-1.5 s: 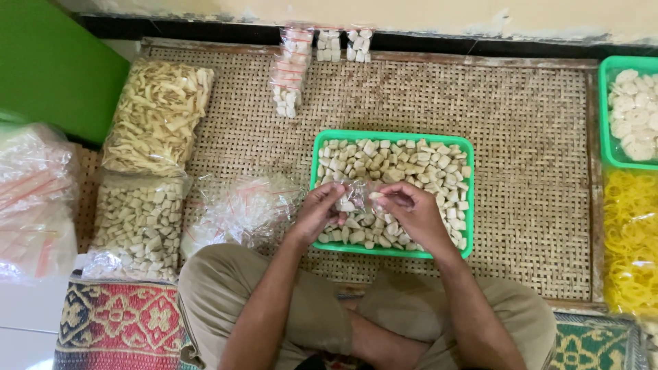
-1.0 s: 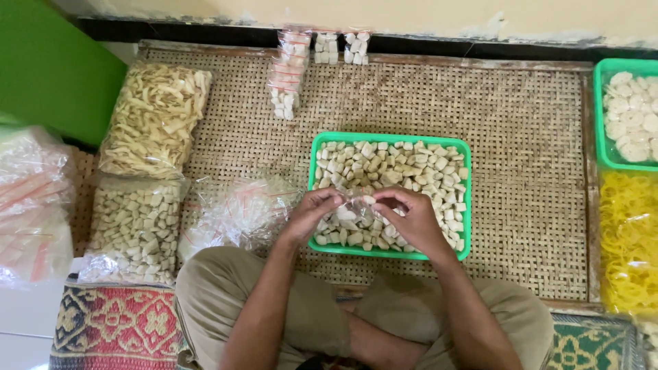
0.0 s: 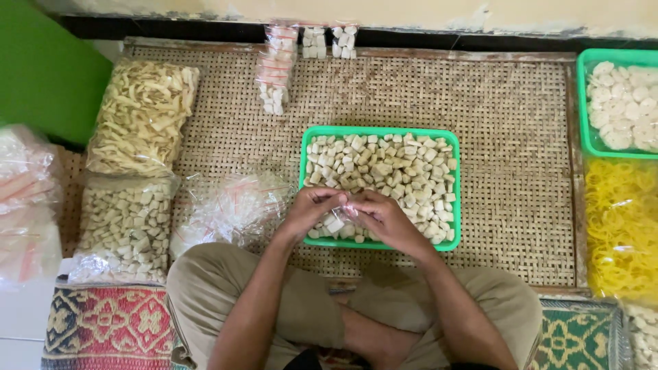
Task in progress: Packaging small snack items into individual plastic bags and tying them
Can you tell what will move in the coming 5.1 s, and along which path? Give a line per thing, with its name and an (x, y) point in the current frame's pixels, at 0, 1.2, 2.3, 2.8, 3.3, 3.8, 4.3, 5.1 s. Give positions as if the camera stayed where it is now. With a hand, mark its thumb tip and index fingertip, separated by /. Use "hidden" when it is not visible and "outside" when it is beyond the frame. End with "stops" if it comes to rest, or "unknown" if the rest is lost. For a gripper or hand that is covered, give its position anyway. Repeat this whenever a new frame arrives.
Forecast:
small clear zip bag with red stripe: (338, 217) (313, 175) (317, 172) (339, 184) (332, 181) (318, 171) (321, 170) (339, 190)
pale square snack piece: hidden hidden hidden (366, 179) (383, 178) hidden hidden hidden
left hand: (345, 196)/(347, 191) (292, 168)/(297, 163) (291, 162)/(300, 161) (316, 173)/(323, 172) (310, 172)/(318, 169) (295, 165)/(303, 163) (297, 165)/(305, 161) (331, 179)/(333, 172)
right hand: (354, 213)/(346, 206) (382, 185)/(380, 176) (354, 196)/(353, 193) (374, 185)/(376, 174) (393, 183)/(392, 172) (348, 208)/(346, 204) (351, 179)/(352, 171) (358, 194)/(358, 185)

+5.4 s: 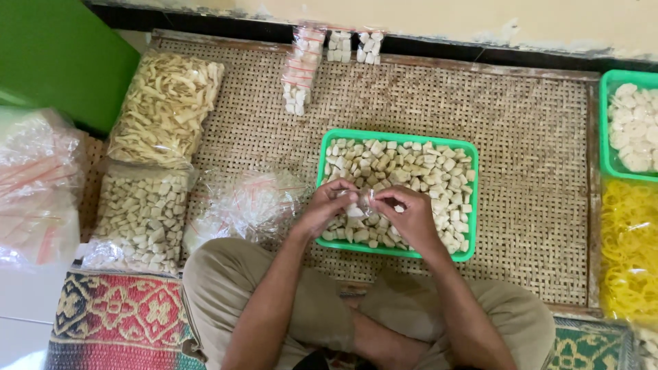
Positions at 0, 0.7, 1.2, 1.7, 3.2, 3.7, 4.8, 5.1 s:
small clear zip bag with red stripe: (359, 206) (360, 217) (362, 225) (358, 229) (351, 183) (338, 176) (350, 180) (355, 185)
left hand: (358, 196)/(356, 189) (367, 205)/(368, 201) (369, 212)/(373, 202) (359, 218)/(365, 211) (351, 195)/(346, 185) (337, 181)/(334, 170) (346, 188)/(346, 180) (358, 196)/(357, 186)
right hand: (372, 204)/(374, 200) (373, 220)/(362, 208) (379, 228)/(368, 226) (380, 228)/(359, 221) (393, 197)/(383, 189) (365, 207)/(366, 204) (393, 183)/(390, 172) (381, 189)/(380, 178)

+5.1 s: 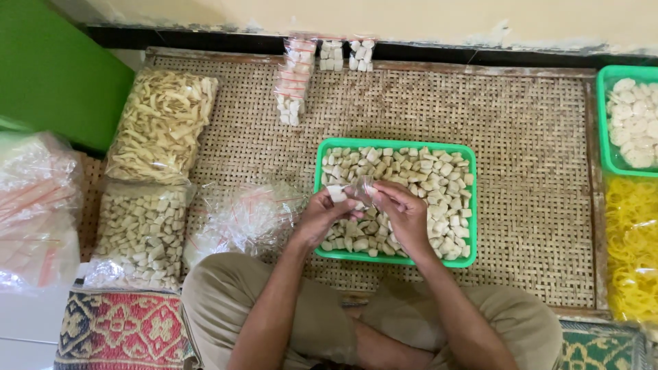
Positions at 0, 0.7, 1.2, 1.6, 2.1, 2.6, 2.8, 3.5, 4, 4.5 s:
small clear zip bag with red stripe: (352, 192) (349, 197) (351, 204) (351, 204) (335, 187) (329, 184) (332, 189) (337, 194) (338, 201) (338, 200)
pale square snack piece: (370, 190) (358, 195) (357, 209) hidden hidden hidden hidden hidden hidden hidden
pale square snack piece: hidden hidden hidden hidden hidden hidden hidden (372, 189) (360, 192) (352, 195)
left hand: (355, 203)/(353, 192) (359, 206)/(357, 190) (354, 198)/(357, 195) (361, 206)/(360, 196) (337, 192)/(336, 181) (323, 181)/(327, 176) (320, 180)/(331, 178) (321, 180)/(333, 190) (333, 185)/(344, 187) (348, 192)/(349, 188)
right hand: (377, 195)/(376, 184) (368, 202)/(368, 191) (367, 205)/(361, 199) (368, 209)/(364, 203) (395, 193)/(392, 187) (368, 193)/(369, 190) (374, 202)/(370, 195) (376, 189)/(380, 181) (364, 195)/(369, 190) (346, 213)/(354, 199)

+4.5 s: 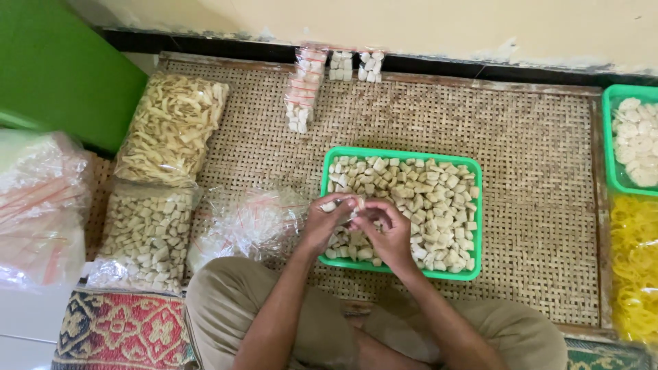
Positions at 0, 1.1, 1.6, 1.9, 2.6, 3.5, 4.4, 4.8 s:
small clear zip bag with red stripe: (344, 208) (351, 225) (351, 232) (356, 227) (353, 228) (335, 199) (342, 198) (349, 198)
pale square snack piece: (359, 202) hidden hidden (352, 218) (349, 220) hidden hidden hidden
left hand: (354, 200)/(356, 195) (355, 207)/(360, 208) (357, 208)/(364, 219) (357, 235)/(364, 207) (355, 233)/(358, 210) (323, 180)/(335, 175) (325, 184)/(330, 167) (331, 186)/(338, 169)
right hand: (352, 220)/(360, 207) (362, 222)/(357, 216) (368, 235)/(356, 223) (377, 226)/(365, 218) (371, 230)/(358, 218) (376, 221)/(374, 217) (354, 214)/(355, 210) (396, 188)/(395, 184)

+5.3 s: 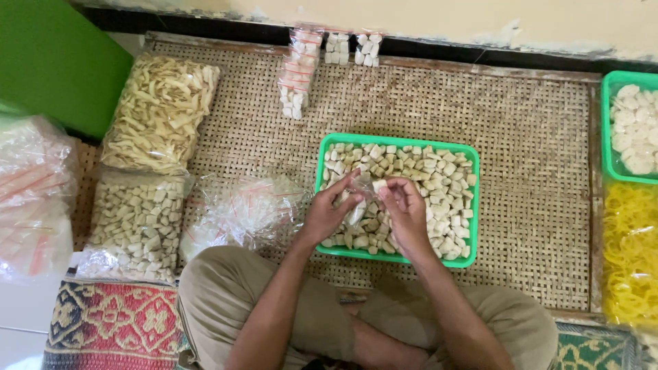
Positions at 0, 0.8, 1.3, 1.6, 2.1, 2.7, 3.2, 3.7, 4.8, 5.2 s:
small clear zip bag with red stripe: (358, 199) (363, 234) (363, 240) (362, 234) (359, 232) (337, 193) (330, 189) (332, 192) (359, 216) (357, 219)
left hand: (360, 201)/(356, 172) (376, 225)/(382, 207) (374, 233)/(380, 224) (370, 226)/(371, 218) (368, 220)/(370, 214) (326, 178)/(334, 170) (314, 172)/(326, 173) (320, 172)/(329, 173) (361, 200)/(366, 197) (361, 204)/(362, 201)
right hand: (383, 189)/(387, 184) (381, 225)/(367, 218) (378, 241)/(379, 244) (381, 229)/(373, 230) (380, 243)/(375, 236) (376, 205)/(372, 200) (390, 197)/(389, 195) (381, 211)/(375, 203) (371, 205)/(368, 200) (370, 222)/(366, 208)

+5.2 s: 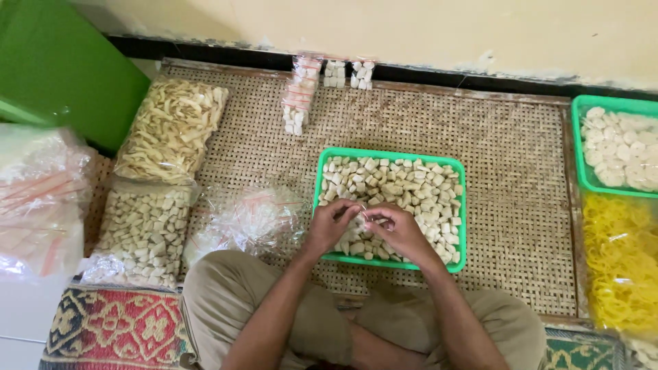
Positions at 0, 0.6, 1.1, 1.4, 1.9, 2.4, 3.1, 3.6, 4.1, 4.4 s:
small clear zip bag with red stripe: (355, 224) (357, 236) (328, 183) (321, 176) (325, 178) (328, 179) (348, 189) (356, 194) (355, 201) (357, 209)
pale square snack piece: hidden hidden hidden hidden hidden hidden hidden (377, 183) (362, 186) (363, 191)
left hand: (359, 210)/(360, 208) (360, 221)/(364, 214) (316, 169)/(327, 168) (308, 160)/(317, 159) (310, 160)/(321, 160) (313, 161)/(323, 157) (344, 175)/(349, 172) (353, 184)/(353, 179) (357, 191)/(362, 181) (365, 195)/(371, 184)
right hand: (367, 226)/(363, 213) (366, 226)/(366, 223) (367, 194)/(365, 191) (357, 206)/(352, 200) (353, 198)/(351, 195) (363, 191)/(364, 187) (371, 187)/(370, 181) (385, 187)/(378, 184) (368, 193)/(366, 186) (371, 195)/(366, 190)

